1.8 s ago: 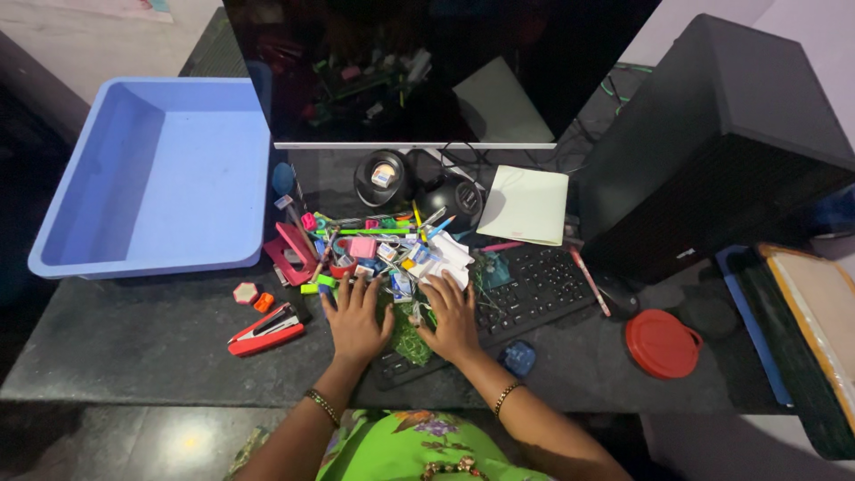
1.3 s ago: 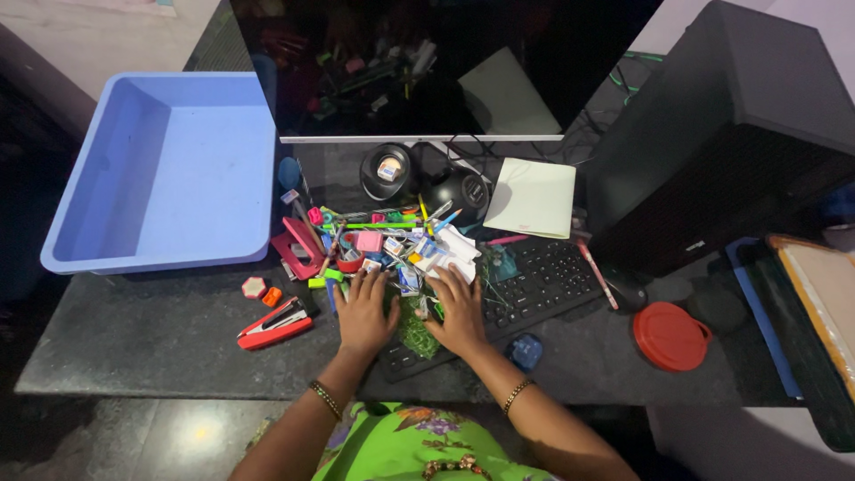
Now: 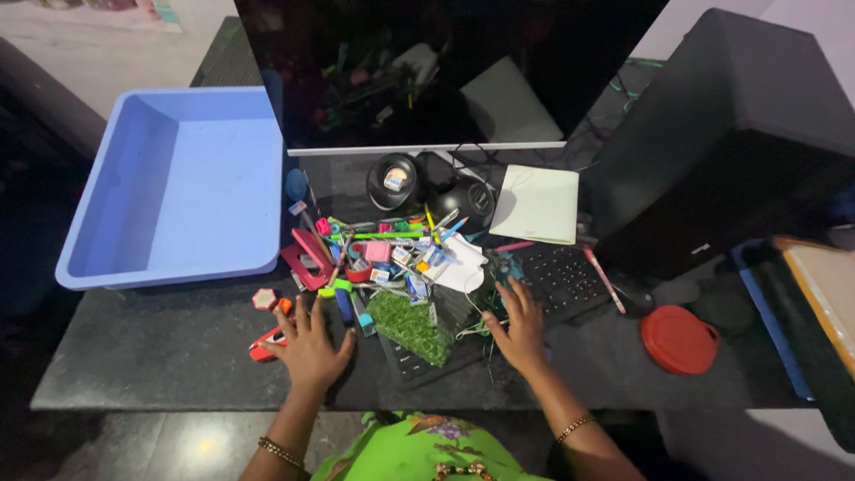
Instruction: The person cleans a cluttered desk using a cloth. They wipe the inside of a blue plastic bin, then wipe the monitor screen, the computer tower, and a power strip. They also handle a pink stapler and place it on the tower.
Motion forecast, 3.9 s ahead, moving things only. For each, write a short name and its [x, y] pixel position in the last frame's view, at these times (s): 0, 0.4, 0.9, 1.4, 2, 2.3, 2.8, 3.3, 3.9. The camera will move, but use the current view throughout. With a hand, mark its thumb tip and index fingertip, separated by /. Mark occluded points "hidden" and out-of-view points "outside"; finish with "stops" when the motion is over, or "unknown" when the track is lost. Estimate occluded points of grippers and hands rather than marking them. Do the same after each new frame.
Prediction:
blue plastic bin: [180, 187] [180, 187] [180, 187] [180, 187] [180, 187] [180, 187] [177, 181] [179, 187] [160, 216]
teal cloth: [505, 269] [505, 269] [505, 269] [505, 269] [505, 269] [505, 269] [504, 259] [506, 246] [448, 198]
round yellow and blue smiley toy with string: hidden [497, 297] [453, 299] [416, 314] [446, 287] [455, 284] stops
left hand: [351, 333]/[316, 298] [348, 321]/[324, 292] [426, 319]/[416, 285] [406, 305]/[404, 302] [341, 294]/[328, 273] [337, 296]/[296, 278] [227, 262]/[233, 272] [239, 258]/[239, 257] [225, 294]/[232, 286]
right hand: [486, 315]/[499, 283] [498, 306]/[493, 283] [452, 309]/[446, 287] [416, 330]/[409, 296] [446, 298]/[445, 277] [457, 299]/[458, 273] [505, 272]/[506, 262] [528, 240]/[526, 234] [495, 149]/[492, 146]

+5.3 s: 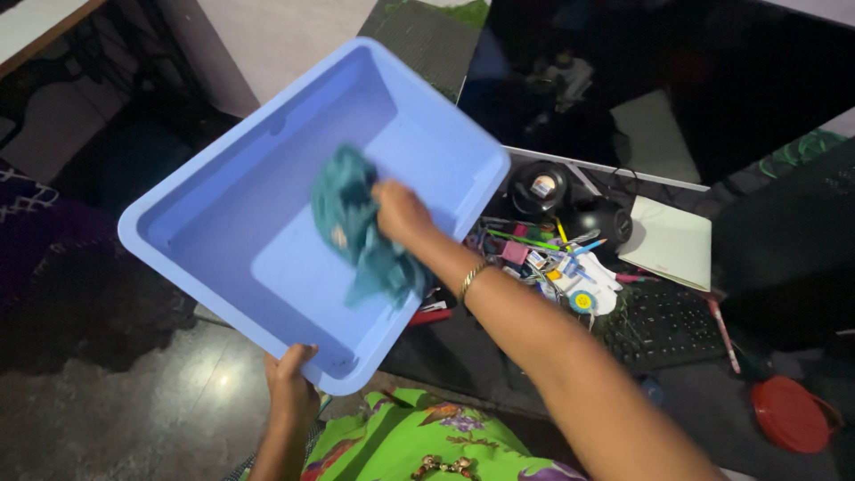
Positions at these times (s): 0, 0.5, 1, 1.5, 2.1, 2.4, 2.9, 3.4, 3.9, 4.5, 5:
blue plastic bin: [318, 214] [345, 234] [300, 226] [315, 245] [263, 239] [281, 230] [329, 233] [377, 261] [270, 240] [291, 205] [303, 205]
teal cloth: [361, 224] [292, 207] [223, 268] [285, 191] [413, 189] [403, 232] [267, 344] [298, 242] [416, 218] [411, 281] [752, 335]
left hand: [308, 348]/[303, 326] [286, 370]/[277, 337] [245, 377]/[245, 341] [236, 384]/[241, 351] [200, 377]/[211, 342] [211, 361]/[221, 324] [243, 360]/[254, 344] [264, 392]/[273, 351] [199, 374]/[210, 335] [262, 318]/[265, 288] [298, 313]/[293, 282]
right hand: [381, 212]/[368, 204] [301, 258]/[292, 222] [237, 326]/[231, 309] [280, 218]/[284, 206] [414, 218]/[420, 211] [404, 263]/[415, 256] [294, 389]/[301, 379] [300, 251]/[313, 236] [406, 242]/[433, 246] [466, 306]/[438, 290] [802, 350]/[809, 352]

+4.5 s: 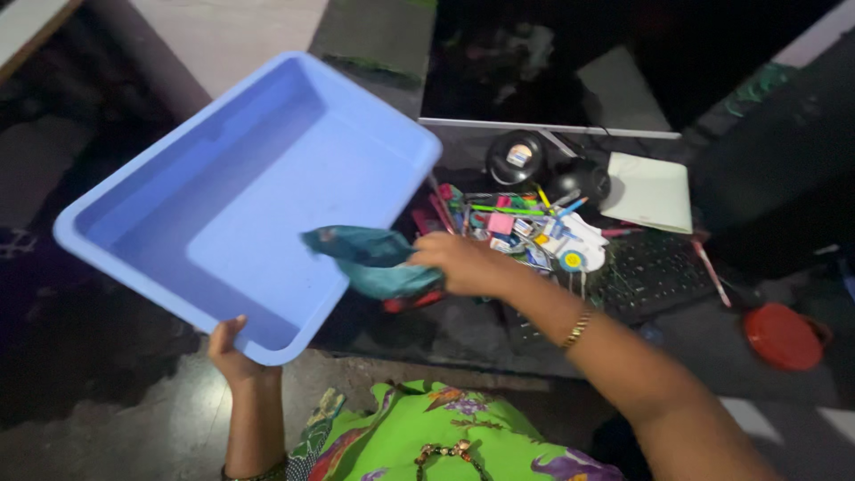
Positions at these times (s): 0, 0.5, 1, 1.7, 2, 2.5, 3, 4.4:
blue plastic bin: [254, 207] [266, 207] stops
teal cloth: [374, 261] [714, 271] [766, 298] [759, 301] stops
black and silver striped pen: hidden [563, 193] [563, 193] [556, 195] [552, 196] [545, 198] [509, 239] [412, 261]
left hand: [239, 321]/[239, 293] [277, 312]/[269, 284] [283, 313]/[276, 296] [337, 289]/[277, 270] [439, 283]/[443, 253] [490, 272]/[496, 235] [495, 267]/[495, 255] [433, 273]/[433, 273]
right hand: [438, 280]/[408, 268] [767, 274]/[774, 276] [725, 304]/[773, 268] [563, 208]/[550, 193] [555, 208]/[547, 202] [548, 208]/[550, 195] [513, 239]/[517, 211] [455, 288]/[450, 275]

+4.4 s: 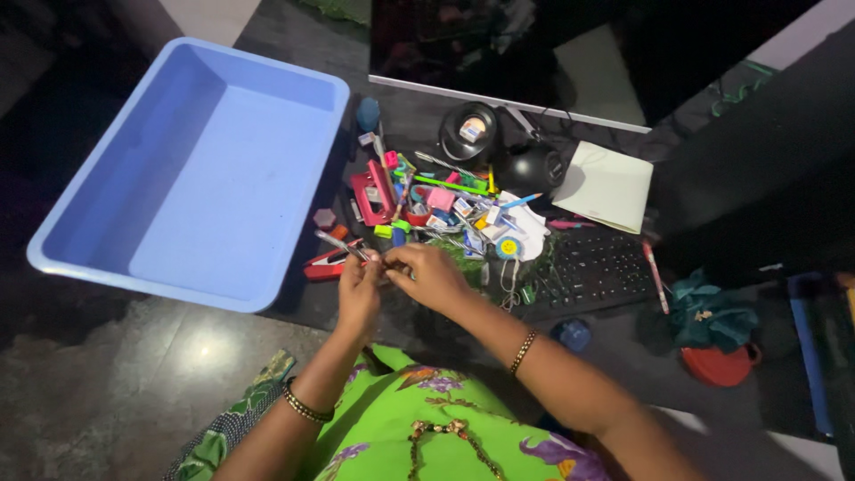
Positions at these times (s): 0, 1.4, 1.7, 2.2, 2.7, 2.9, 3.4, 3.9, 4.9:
black and silver striped pen: [345, 246] [210, 263] [206, 274] [202, 282] stops
orange pen with grey cap: [381, 151] [381, 151] [381, 151] [381, 151] [381, 151] [381, 151] [381, 151] [385, 157] [369, 167]
left hand: [376, 257]/[378, 256] [171, 281]/[110, 279] [169, 279]/[107, 280] [169, 274]/[106, 274] [166, 272]/[96, 276] [166, 274]/[99, 281] [179, 260]/[102, 242] [280, 236]/[274, 218] [285, 235]/[283, 221]
right hand: [389, 276]/[387, 262] [259, 268]/[257, 268] [252, 292]/[255, 281] [249, 288]/[251, 282] [254, 289]/[250, 286] [252, 288]/[249, 281] [341, 180]/[342, 174] [387, 181]/[390, 177] [385, 188]/[385, 188]

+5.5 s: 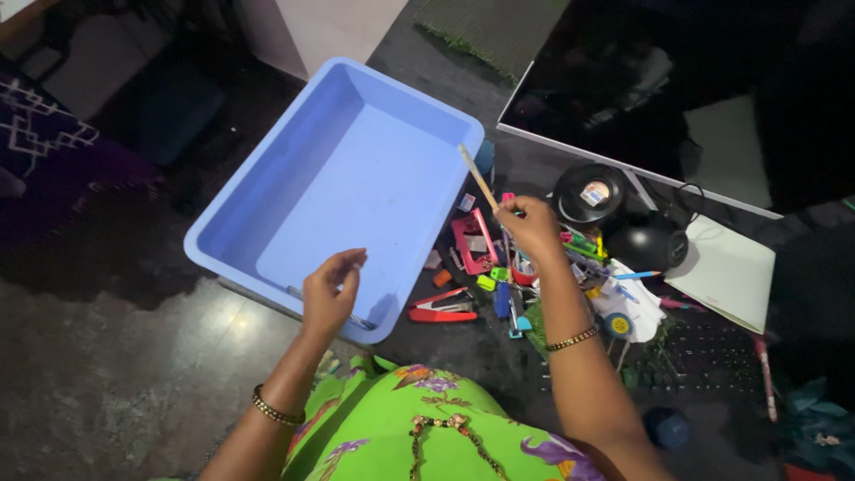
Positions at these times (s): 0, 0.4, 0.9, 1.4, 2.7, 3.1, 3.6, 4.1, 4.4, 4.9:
orange pen with grey cap: [481, 182] [336, 226] [329, 275] [332, 290] [321, 302] stops
black tapered tool with metal clip: [453, 256] [453, 256] [453, 256] [453, 256] [453, 256] [453, 256] [456, 261] [461, 256] [481, 234] [394, 221]
left hand: [355, 267]/[359, 252] [285, 262]/[297, 253] [198, 265]/[166, 247] [218, 265]/[178, 246] [391, 285]/[406, 272] [398, 283]/[410, 278] [399, 283]/[412, 272] [398, 285]/[413, 273] [399, 282]/[412, 268] [387, 253]/[393, 251]
right hand: [495, 214]/[498, 215] [365, 254]/[370, 248] [360, 297]/[365, 290] [370, 306]/[367, 299] [469, 274]/[473, 269] [459, 285]/[473, 278] [465, 285]/[477, 271] [473, 276]/[485, 261] [495, 269]/[503, 252] [399, 259]/[406, 247]

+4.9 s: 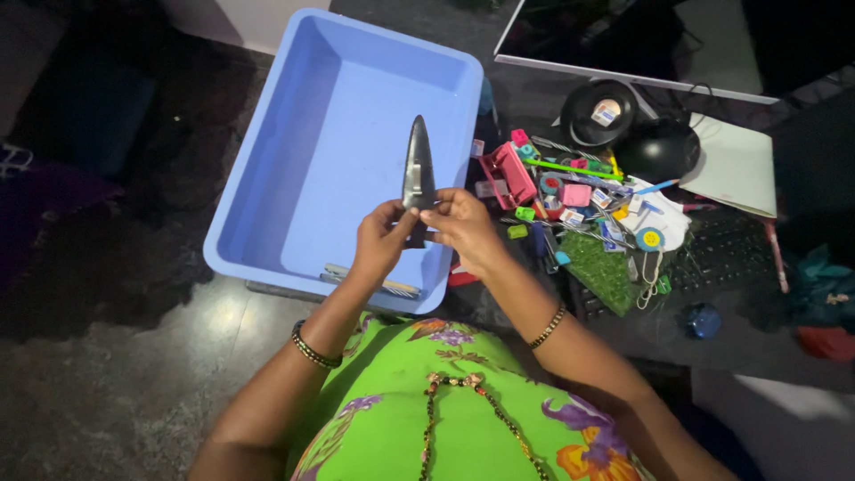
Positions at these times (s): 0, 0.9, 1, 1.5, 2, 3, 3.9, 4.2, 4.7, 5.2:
black tapered tool with metal clip: [418, 174] [285, 197] [273, 196] [275, 206] [264, 208] stops
pink hole punch: [509, 175] [509, 175] [509, 175] [509, 175] [509, 175] [526, 175] [580, 242] [602, 235] [602, 257] [644, 271]
left hand: [413, 209]/[416, 207] [267, 235]/[269, 203] [268, 236]/[270, 204] [254, 237]/[225, 209] [288, 223]/[281, 201] [472, 220]/[476, 208] [569, 228]/[563, 242] [579, 239]/[582, 237] [588, 242]/[589, 254] [640, 257]/[641, 258]
right hand: [427, 214]/[430, 200] [305, 218]/[303, 220] [297, 221]/[294, 223] [277, 228]/[284, 228] [371, 186]/[377, 186] [543, 187]/[539, 189] [592, 230]/[586, 217] [608, 234]/[609, 214] [608, 250]/[609, 229] [752, 277]/[768, 268]

